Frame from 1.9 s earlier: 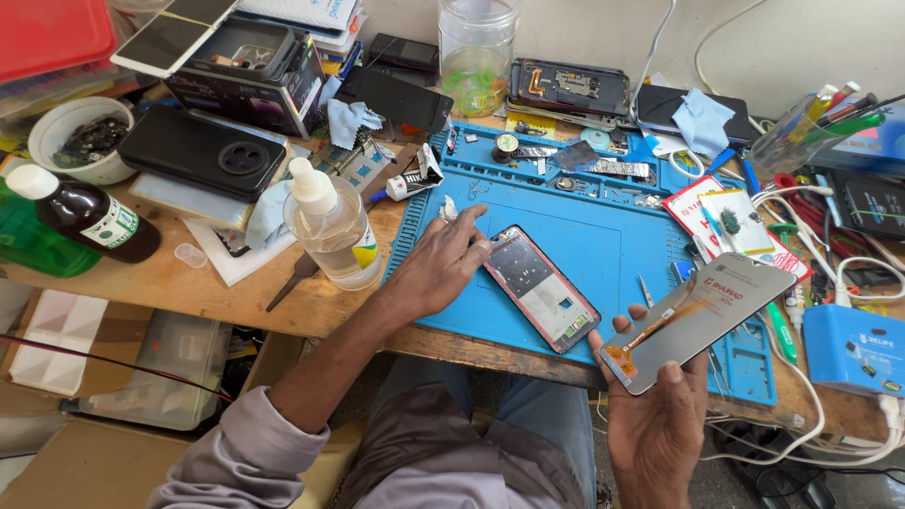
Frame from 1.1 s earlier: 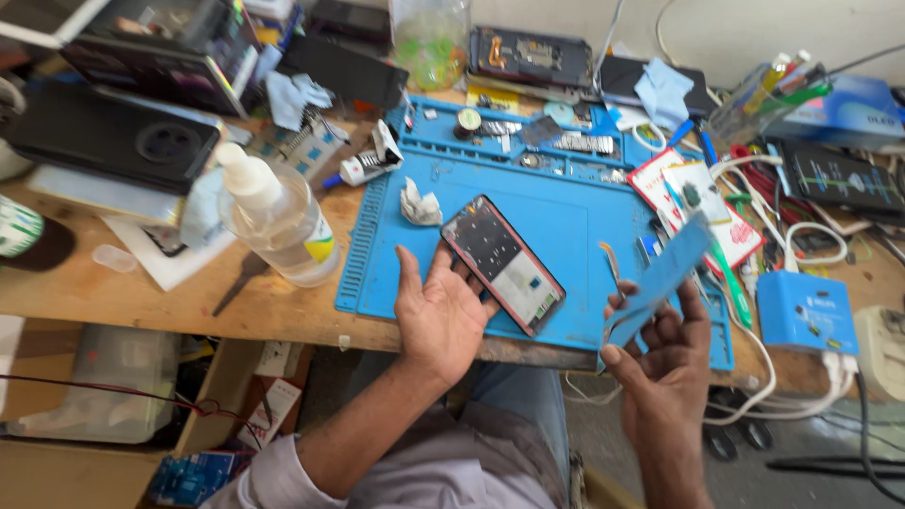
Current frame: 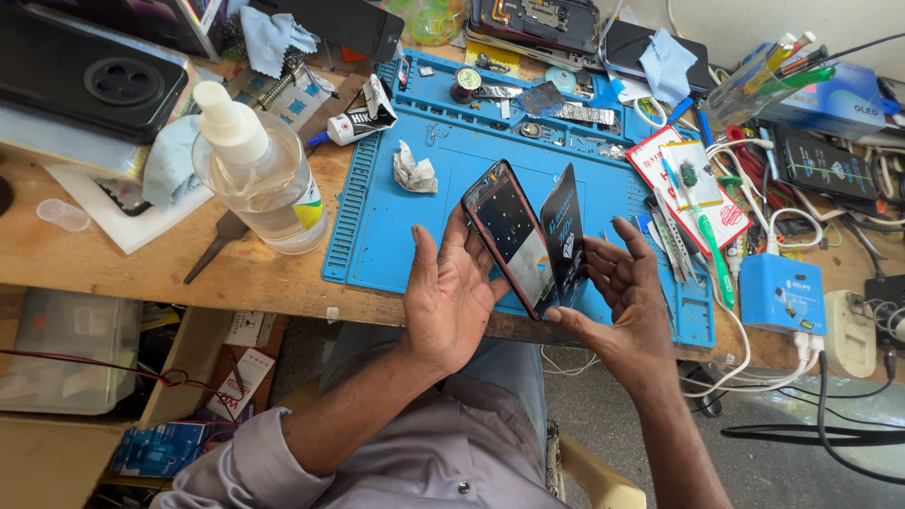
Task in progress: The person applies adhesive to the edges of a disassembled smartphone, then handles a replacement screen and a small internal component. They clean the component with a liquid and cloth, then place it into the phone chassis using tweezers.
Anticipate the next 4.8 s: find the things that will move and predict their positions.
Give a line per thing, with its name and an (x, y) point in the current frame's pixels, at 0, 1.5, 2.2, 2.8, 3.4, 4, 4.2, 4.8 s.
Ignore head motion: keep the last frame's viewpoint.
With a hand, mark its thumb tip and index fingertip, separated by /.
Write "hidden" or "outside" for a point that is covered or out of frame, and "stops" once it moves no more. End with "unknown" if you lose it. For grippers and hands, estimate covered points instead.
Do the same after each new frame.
phone chassis: (509, 238) (537, 238) (522, 247) (521, 239) (514, 242) (510, 240) (507, 240) (498, 228)
replacement screen with printed film: (563, 235) (593, 244) (564, 251) (573, 233) (562, 231) (554, 238) (551, 235) (536, 223)
left hand: (412, 230)/(486, 193) (537, 285)/(495, 181) (520, 275)/(493, 187) (526, 279)/(494, 175) (513, 284)/(495, 172) (509, 283)/(488, 176) (511, 279)/(486, 174) (505, 279)/(470, 173)
right hand: (548, 318)/(617, 224) (575, 323)/(622, 225) (557, 326)/(601, 227) (554, 323)/(581, 217) (537, 322)/(567, 228) (534, 323)/(567, 228) (531, 321)/(564, 224) (528, 318)/(547, 224)

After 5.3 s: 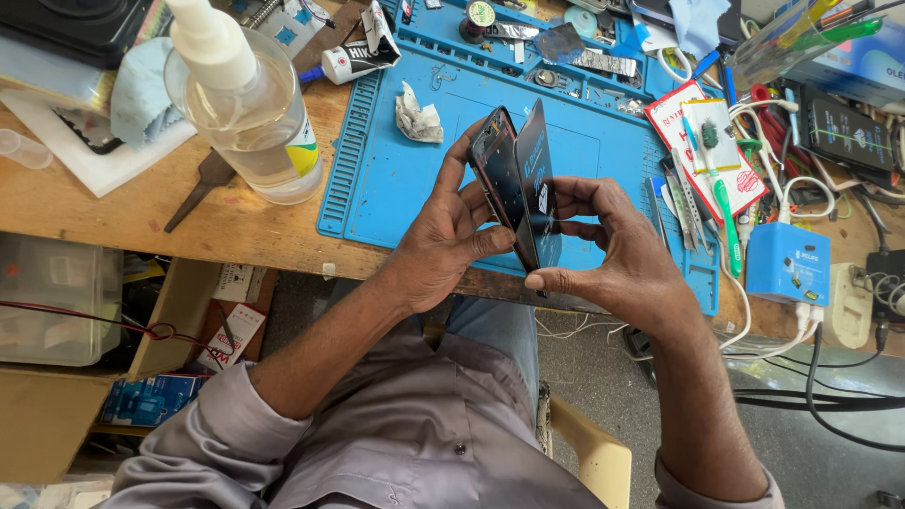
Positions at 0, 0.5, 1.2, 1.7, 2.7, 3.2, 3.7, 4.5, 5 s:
phone chassis: (498, 184) (496, 182) (507, 204) (533, 199) (538, 249) (524, 207) (523, 205) (507, 200) (493, 191)
replacement screen with printed film: (536, 184) (529, 188) (522, 202) (536, 197) (538, 249) (524, 207) (523, 205) (507, 200) (493, 191)
left hand: (513, 240)/(482, 124) (512, 244)/(485, 126) (516, 246)/(496, 130) (511, 192)/(524, 144) (529, 197)/(546, 173) (501, 172)/(514, 132) (504, 207)/(511, 164) (485, 201)/(490, 156) (468, 200)/(474, 151)
right hand: (528, 283)/(548, 189) (524, 285)/(545, 189) (520, 287)/(539, 192) (508, 259)/(592, 165) (583, 193)/(589, 171) (550, 251)/(555, 212) (580, 207)/(570, 203) (655, 234)/(648, 233) (660, 354)/(671, 330)

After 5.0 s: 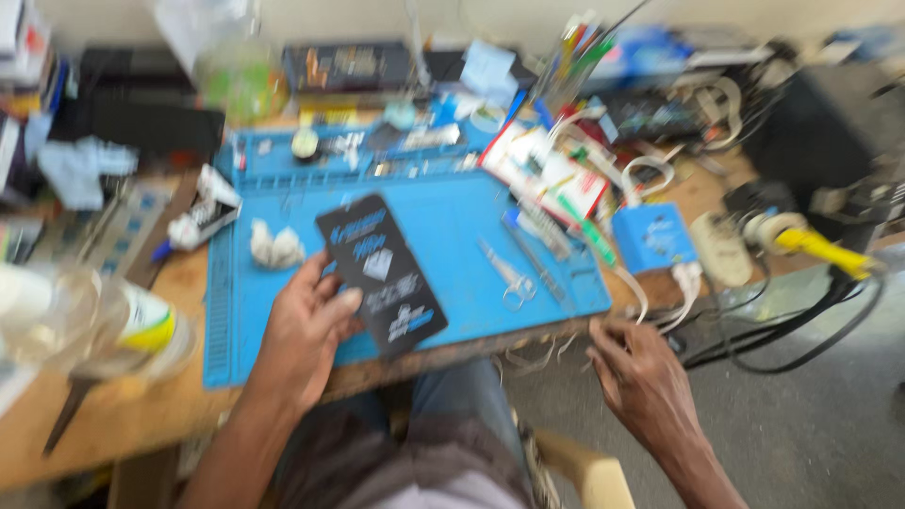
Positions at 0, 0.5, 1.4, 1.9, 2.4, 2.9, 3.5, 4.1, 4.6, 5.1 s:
phone chassis: (380, 276) (355, 284) (334, 277) (306, 282) (294, 297) (246, 275) (397, 252) (383, 274) (407, 282) (404, 283)
replacement screen with printed film: (380, 276) (358, 282) (343, 272) (307, 281) (296, 296) (255, 272) (401, 250) hidden hidden hidden
red and white card packet: (544, 173) (544, 173) (544, 173) (544, 173) (551, 170) (406, 269) (404, 292) stops
left hand: (356, 295)/(352, 248) (328, 308)/(317, 256) (317, 303)/(303, 244) (297, 323)/(278, 260) (285, 341)/(259, 273) (243, 336)/(205, 248) (376, 289)/(370, 228) (311, 279)/(302, 226) (356, 295)/(360, 253) (363, 307)/(362, 247)
right hand: (604, 355)/(602, 328) (593, 278)/(588, 244) (389, 301)/(375, 273) (541, 180)/(545, 154) (586, 167)/(591, 144) (468, 286)/(453, 282) (482, 263)/(468, 248) (428, 299)/(405, 278) (450, 308)/(441, 235) (461, 309)/(449, 238)

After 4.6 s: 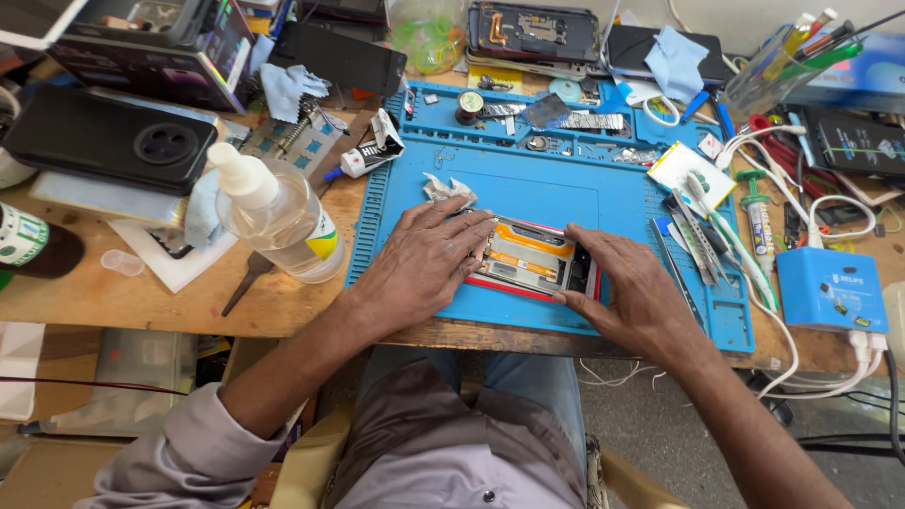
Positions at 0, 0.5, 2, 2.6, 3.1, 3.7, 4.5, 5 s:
crumpled white tissue: (448, 191) (448, 191) (448, 191) (448, 191) (448, 191) (448, 191) (448, 191) (427, 168)
left hand: (476, 259)/(490, 220) (481, 273)/(495, 214) (439, 278)/(449, 242) (500, 313)/(489, 244) (474, 294)/(482, 233) (504, 321)/(485, 248) (469, 325)/(480, 277) (409, 193)/(422, 161)
right hand: (561, 298)/(573, 223) (570, 302)/(579, 228) (598, 282)/(606, 236) (517, 332)/(545, 250) (546, 316)/(560, 245) (573, 328)/(576, 293) (550, 352)/(567, 297) (591, 288)/(614, 240)

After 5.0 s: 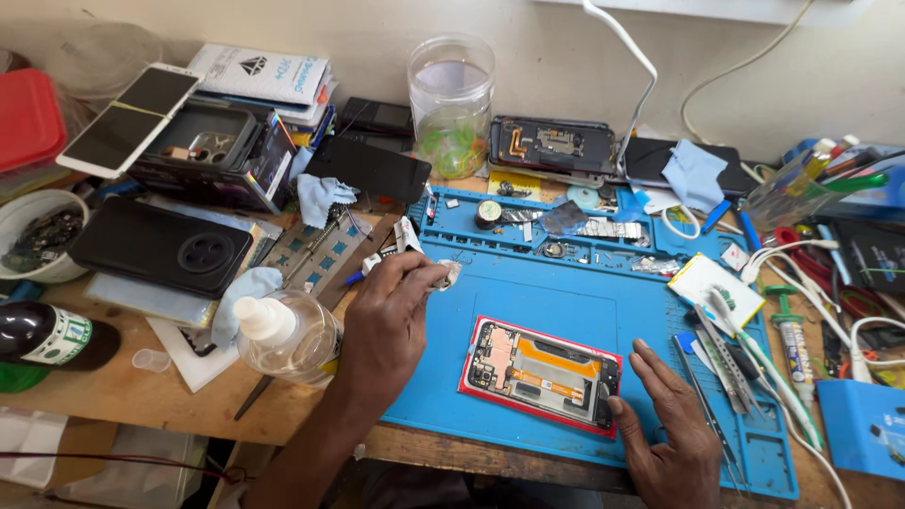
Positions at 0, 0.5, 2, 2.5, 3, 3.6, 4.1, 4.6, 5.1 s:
crumpled white tissue: (444, 274) (430, 286) stops
small phone component: hidden hidden hidden hidden hidden hidden (557, 376) (533, 369) (533, 377)
left hand: (426, 295)/(440, 267) (418, 340)/(431, 290) (460, 423)/(449, 405) (455, 414)/(444, 389) (444, 412)/(435, 381) (451, 412)/(440, 382) (494, 395)/(499, 375) (524, 384)/(520, 374) (526, 374)/(534, 369)
right hand: (611, 399)/(635, 349) (561, 440)/(579, 356) (613, 397)/(638, 342) (718, 355)/(738, 337) (713, 306)/(738, 276) (733, 292)/(741, 281) (570, 392)/(571, 373) (547, 400)/(547, 372) (543, 392)/(544, 375)

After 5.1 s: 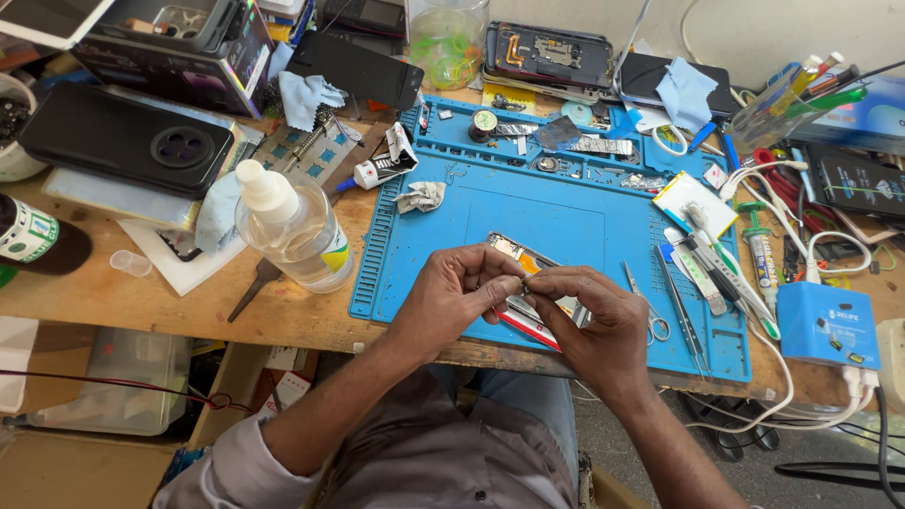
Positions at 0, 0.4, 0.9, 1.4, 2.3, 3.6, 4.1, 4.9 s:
small phone component: (525, 284) (527, 225) (513, 223) (515, 224) (524, 231) (534, 220) (530, 214) (528, 203)
left hand: (517, 282)/(524, 278) (525, 219)/(526, 219) (505, 217)/(519, 216) (490, 213)/(510, 215) (493, 238)/(525, 234) (492, 234)/(528, 227) (517, 205)/(512, 210) (523, 202)/(524, 208)
right hand: (532, 299)/(535, 282) (606, 282)/(612, 261) (720, 326)/(713, 301) (708, 319)/(708, 296) (543, 239)/(535, 228) (548, 229)/(542, 221) (542, 218)/(536, 212) (535, 213)/(534, 201)

